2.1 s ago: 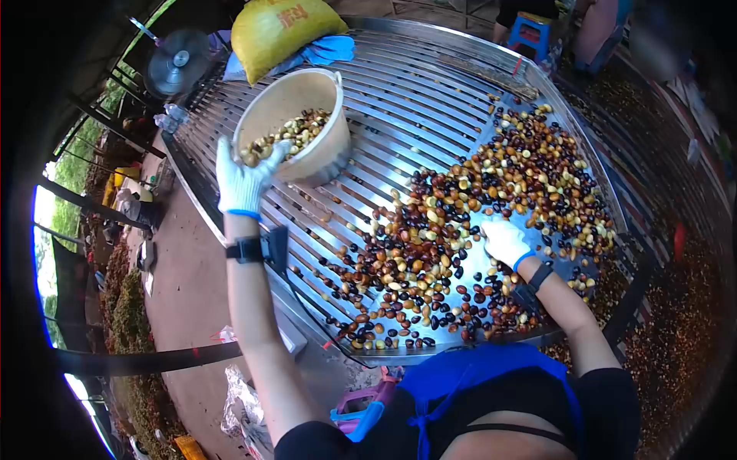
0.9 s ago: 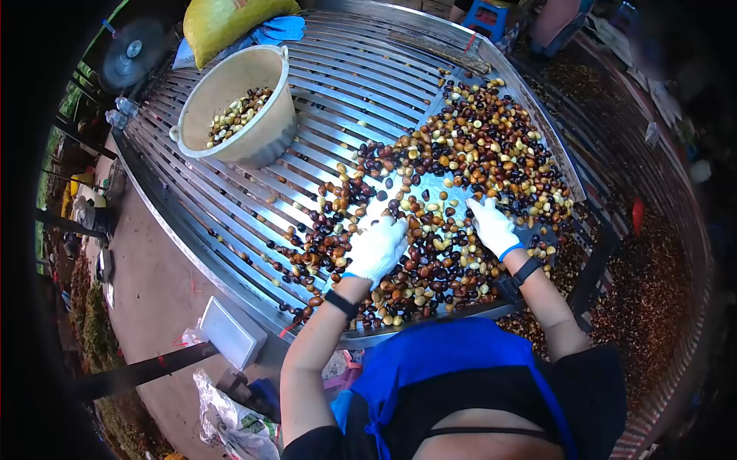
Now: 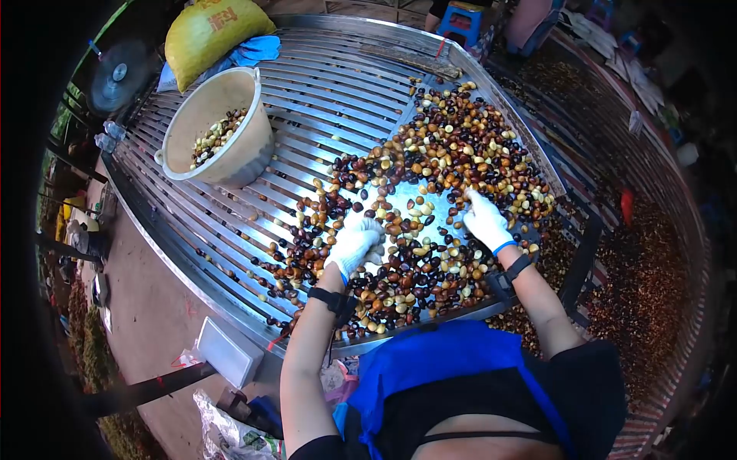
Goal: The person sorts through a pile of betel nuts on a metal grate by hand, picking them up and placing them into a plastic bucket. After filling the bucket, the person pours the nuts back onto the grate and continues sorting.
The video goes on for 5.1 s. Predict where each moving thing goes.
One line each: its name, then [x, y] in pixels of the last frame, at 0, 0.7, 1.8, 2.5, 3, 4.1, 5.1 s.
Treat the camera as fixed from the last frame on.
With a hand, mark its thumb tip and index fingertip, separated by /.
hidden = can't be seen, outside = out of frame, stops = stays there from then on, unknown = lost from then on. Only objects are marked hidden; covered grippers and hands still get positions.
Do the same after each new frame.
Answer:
handful of pale betel nuts: hidden hidden hidden [436, 298] [479, 273] hidden [393, 292]
left hand: [380, 237]/[385, 233] [389, 219]/[394, 214] [412, 227]/[410, 223] [404, 295]/[406, 297] [418, 238]/[422, 236] [419, 218]/[421, 202] [396, 268]/[416, 272]
right hand: [467, 213]/[463, 192] [436, 213]/[439, 210] [425, 211]/[426, 206] [429, 291]/[414, 295] [470, 261]/[457, 254] [496, 245]/[498, 241] [450, 248]/[448, 236]

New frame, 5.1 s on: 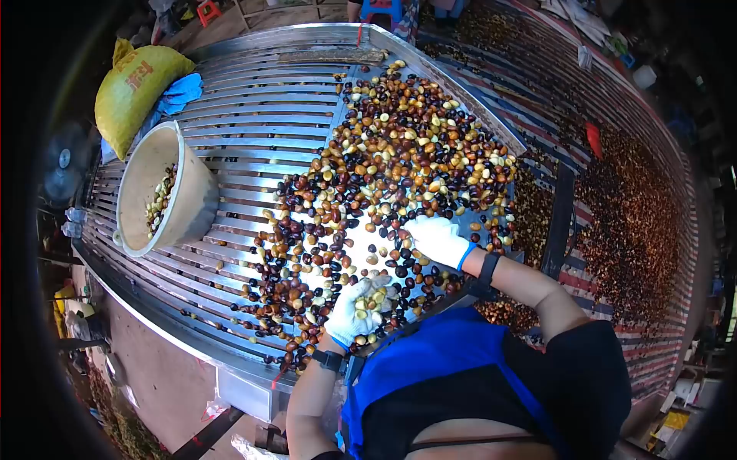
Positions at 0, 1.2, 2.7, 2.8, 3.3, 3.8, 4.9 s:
handful of pale betel nuts: [368, 305] [362, 300] [322, 338] [315, 341] [131, 263] hidden hidden
left hand: [365, 280]/[386, 277] [349, 274]/[371, 271] [300, 316]/[320, 308] [293, 322]/[311, 315] [110, 264]/[126, 241] [187, 262]/[168, 255] [293, 333]/[279, 305]
right hand: [415, 242]/[411, 230] [370, 235]/[366, 231] [296, 255]/[295, 252] [291, 264]/[289, 261] [277, 271]/[277, 267] [262, 271]/[260, 264] [326, 291]/[309, 282]

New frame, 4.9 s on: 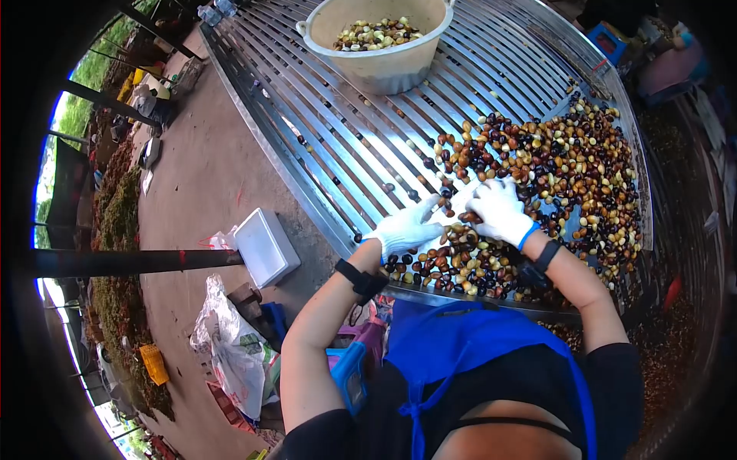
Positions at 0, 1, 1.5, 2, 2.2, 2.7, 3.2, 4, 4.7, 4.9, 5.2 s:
handful of pale betel nuts: hidden hidden hidden hidden hidden [453, 222] [438, 279] [521, 265] [546, 249] [545, 247] [525, 242]
left hand: [438, 234]/[433, 203] [478, 252]/[463, 241] [472, 226]/[468, 220] [488, 233]/[484, 227] [495, 229]/[493, 224] [454, 220]/[456, 212] [435, 282]/[437, 282] [525, 271]/[534, 272] [549, 254]/[552, 251] [546, 249]/[546, 246] [532, 250]/[528, 244]
right hand: [478, 224]/[470, 206] [541, 252]/[542, 243] [521, 262]/[520, 260] [530, 244]/[528, 241] [518, 236]/[517, 234] [486, 253]/[479, 253] [501, 258]/[490, 257] [573, 279]/[564, 270] [595, 286]/[593, 279] [581, 294]/[581, 289] [577, 290]/[576, 289]

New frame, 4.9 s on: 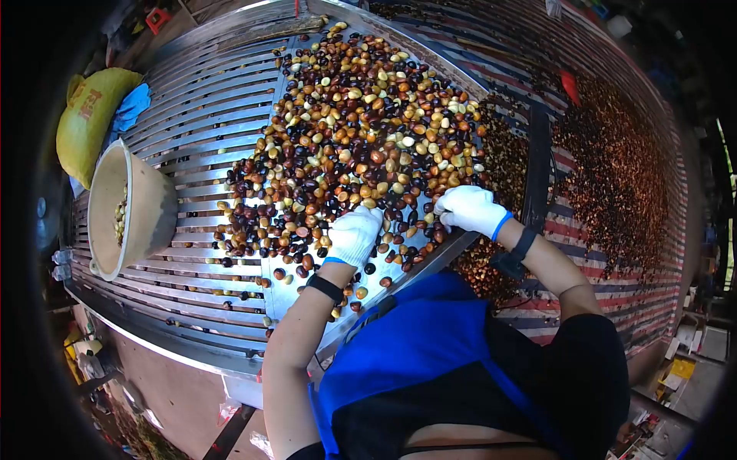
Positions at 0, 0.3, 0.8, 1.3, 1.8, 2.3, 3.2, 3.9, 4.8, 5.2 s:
handful of pale betel nuts: [363, 222] [344, 237] [335, 246] [363, 242] [397, 264] [367, 237] [332, 244] [312, 228] [332, 215] [337, 239]
left hand: [366, 222]/[363, 221] [357, 236]/[350, 234] [348, 240]/[347, 232] [365, 239]/[365, 235] [409, 261]/[418, 255] [379, 219]/[393, 210] [341, 243]/[354, 224] [321, 221]/[320, 214] [330, 214]/[329, 212] [349, 218]/[353, 220]
right hand: [443, 218]/[441, 212] [440, 216]/[439, 216] [379, 213]/[372, 209] [442, 142]/[430, 131] [470, 180]/[464, 175] [413, 169]/[408, 167] [401, 157]/[392, 147] [453, 104]/[451, 96] [444, 128]/[443, 124] [428, 140]/[426, 140]

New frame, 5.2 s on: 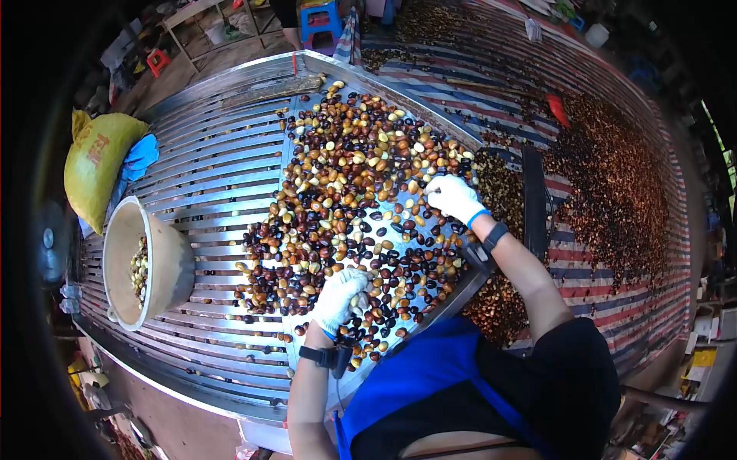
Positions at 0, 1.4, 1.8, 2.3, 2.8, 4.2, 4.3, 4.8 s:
handful of pale betel nuts: [355, 298] [380, 288] [371, 293] stops
left hand: [364, 279]/[368, 280] [362, 267]/[380, 264] [356, 267]/[376, 264] [356, 267]/[376, 263] [355, 269]/[375, 268] [354, 273]/[371, 273] [355, 273]/[372, 275] [349, 269]/[363, 265]
right hand: [430, 199]/[428, 199] [380, 240]/[382, 236] [389, 218]/[390, 218] [418, 151]/[418, 147] [452, 158]/[456, 158] [449, 176]/[448, 173] [448, 175]/[447, 172] [377, 274]/[374, 267]

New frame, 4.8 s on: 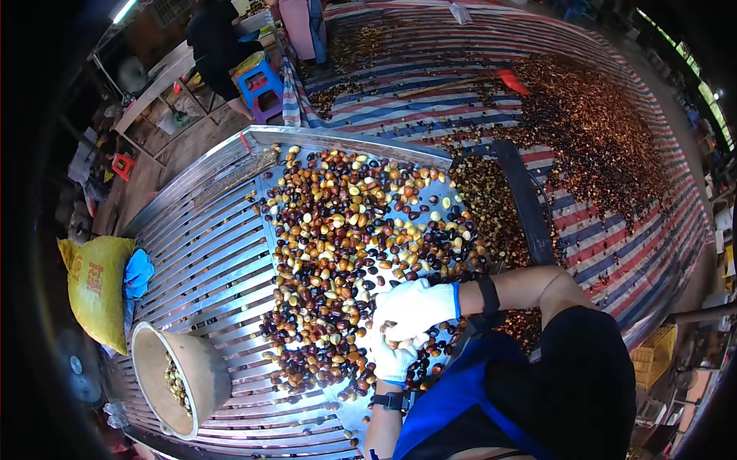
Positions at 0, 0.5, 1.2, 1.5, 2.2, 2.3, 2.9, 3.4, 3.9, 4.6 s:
right hand: [392, 334]/[387, 326] [397, 197]/[396, 197] [391, 204]/[390, 205] [395, 212]/[394, 209] [408, 231]/[404, 228] [408, 241]/[405, 237] [393, 312]/[390, 308] [406, 253]/[403, 251] [386, 288]/[378, 287] [355, 272]/[344, 253]

